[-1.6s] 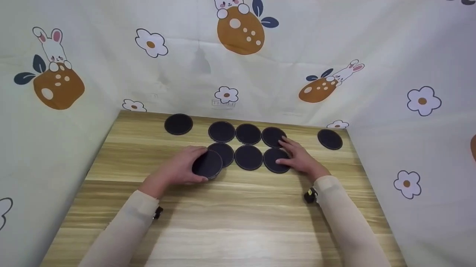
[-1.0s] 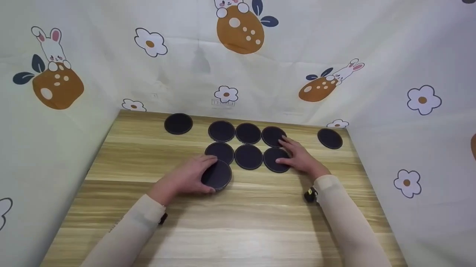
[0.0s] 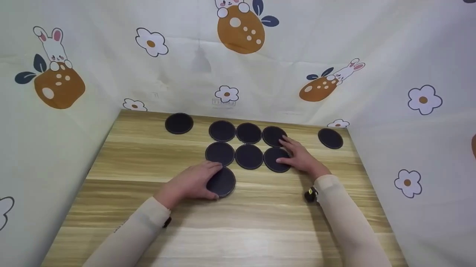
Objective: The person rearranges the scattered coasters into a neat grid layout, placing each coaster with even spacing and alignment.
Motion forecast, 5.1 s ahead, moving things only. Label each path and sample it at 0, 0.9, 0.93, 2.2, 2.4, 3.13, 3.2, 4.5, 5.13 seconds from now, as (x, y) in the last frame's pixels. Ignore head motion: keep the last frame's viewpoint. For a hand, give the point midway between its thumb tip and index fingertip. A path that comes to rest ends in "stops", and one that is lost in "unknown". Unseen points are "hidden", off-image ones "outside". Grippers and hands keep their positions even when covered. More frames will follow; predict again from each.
left hand: (217, 183) (216, 184) (216, 184) (209, 163) (199, 147) (179, 125) (179, 124) (181, 126) (188, 127)

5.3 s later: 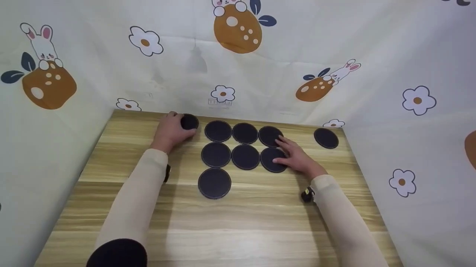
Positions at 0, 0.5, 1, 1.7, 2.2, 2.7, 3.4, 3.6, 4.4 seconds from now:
round black coaster: (185, 124) (196, 127) (209, 134) (226, 146) (236, 159) (245, 171) (250, 182) stops
left hand: (185, 125) (197, 129) (211, 136) (227, 150) (238, 163) (247, 174) (252, 186) (251, 188) (250, 190)

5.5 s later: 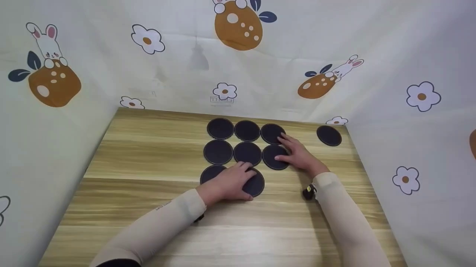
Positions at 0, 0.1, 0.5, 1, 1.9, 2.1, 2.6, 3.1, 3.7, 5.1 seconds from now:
round black coaster: (329, 136) (329, 136) (329, 136) (329, 136) (329, 136) (329, 136) (329, 136) (329, 136) (329, 135) (308, 146)
left hand: (252, 187) (252, 187) (251, 184) (224, 165) (211, 168) stops
right hand: (274, 150) (275, 150) (275, 150) (274, 150) (275, 149) (276, 147) (301, 136) (326, 137) (323, 137) (303, 149)

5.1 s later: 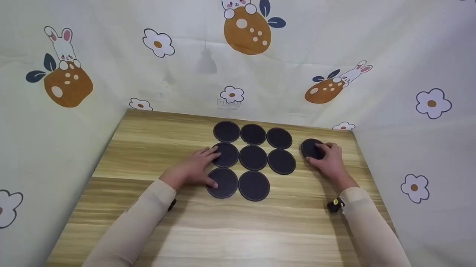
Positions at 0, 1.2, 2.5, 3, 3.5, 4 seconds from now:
round black coaster: (314, 151) (289, 174) (285, 187) stops
right hand: (309, 154) (284, 180) (281, 193) stops

